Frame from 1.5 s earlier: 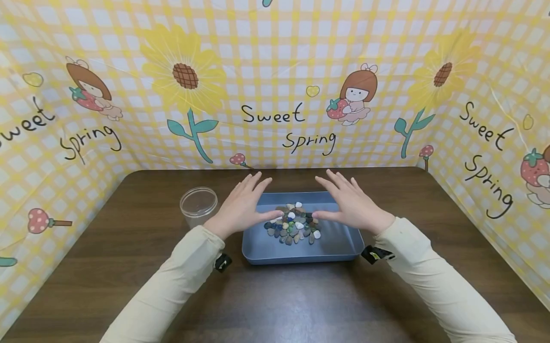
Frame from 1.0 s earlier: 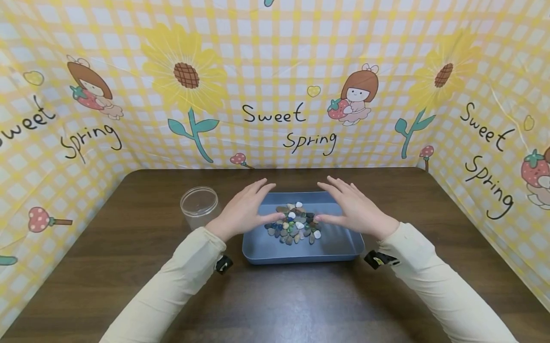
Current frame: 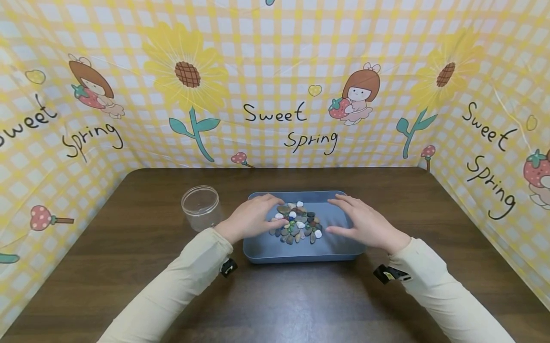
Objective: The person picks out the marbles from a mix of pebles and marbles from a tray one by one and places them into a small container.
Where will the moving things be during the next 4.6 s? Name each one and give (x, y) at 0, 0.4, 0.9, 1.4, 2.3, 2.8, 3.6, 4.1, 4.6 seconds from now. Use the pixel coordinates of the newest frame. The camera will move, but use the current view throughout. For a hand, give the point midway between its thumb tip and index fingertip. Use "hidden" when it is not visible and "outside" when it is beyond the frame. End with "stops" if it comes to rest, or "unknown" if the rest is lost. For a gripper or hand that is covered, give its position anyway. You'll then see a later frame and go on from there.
right hand: (318, 215) (322, 220) (328, 228) (331, 233) (338, 242) stops

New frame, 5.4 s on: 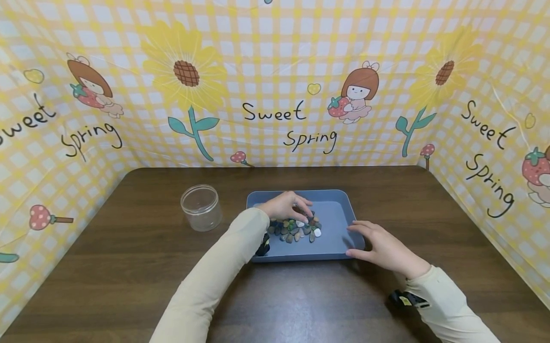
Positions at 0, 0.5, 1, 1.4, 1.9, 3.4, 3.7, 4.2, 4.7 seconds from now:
dark green glass marble: hidden hidden (309, 224) (310, 223) (310, 218) (302, 208) (296, 204) (286, 197) (275, 191)
left hand: (300, 218) (300, 222) (299, 224) (299, 223) (301, 218) (291, 207) (285, 203) (276, 198) (264, 192)

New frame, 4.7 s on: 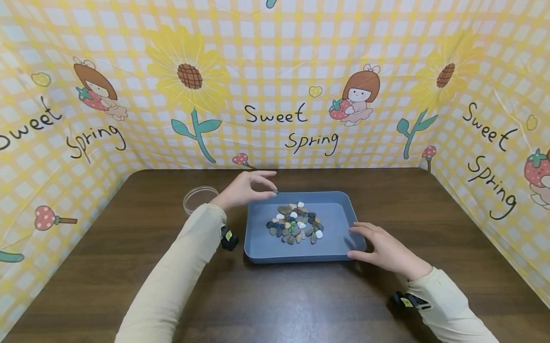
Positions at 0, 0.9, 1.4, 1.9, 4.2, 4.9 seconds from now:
dark green glass marble: (277, 192) (245, 182) (223, 181) (213, 187) hidden hidden
left hand: (266, 193) (236, 183) (215, 181) (204, 188) (244, 180) (274, 187)

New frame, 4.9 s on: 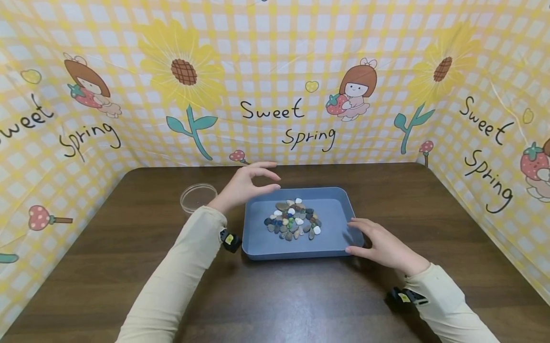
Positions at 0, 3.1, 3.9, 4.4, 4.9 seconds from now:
left hand: (271, 184) (281, 224) (282, 223) (283, 218) (283, 214)

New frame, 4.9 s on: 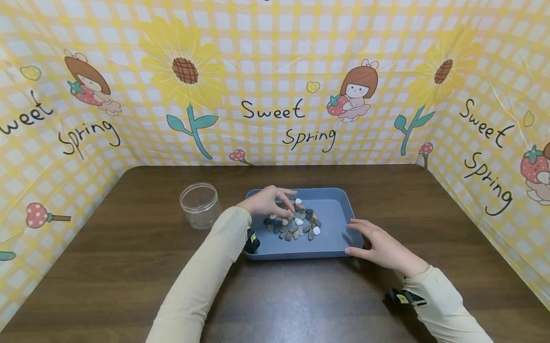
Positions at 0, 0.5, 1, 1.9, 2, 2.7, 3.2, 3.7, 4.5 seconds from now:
green glass marble: (294, 213) (293, 208) (291, 202) (284, 198) (284, 198) (277, 194) (265, 191) (248, 187) (220, 183)

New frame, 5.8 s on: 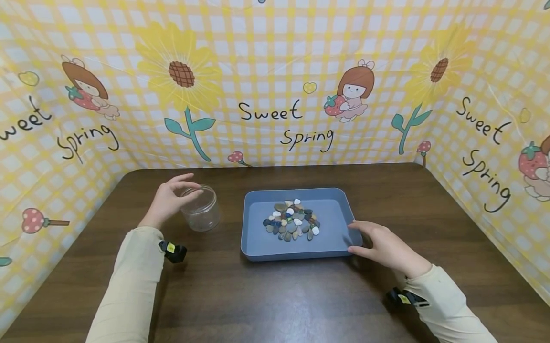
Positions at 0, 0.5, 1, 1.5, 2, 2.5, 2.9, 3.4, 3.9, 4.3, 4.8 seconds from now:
left hand: (194, 190) (193, 191) (191, 192) (197, 184) (219, 179) (242, 179) (257, 184) (272, 188) (276, 197) (278, 203) (275, 214)

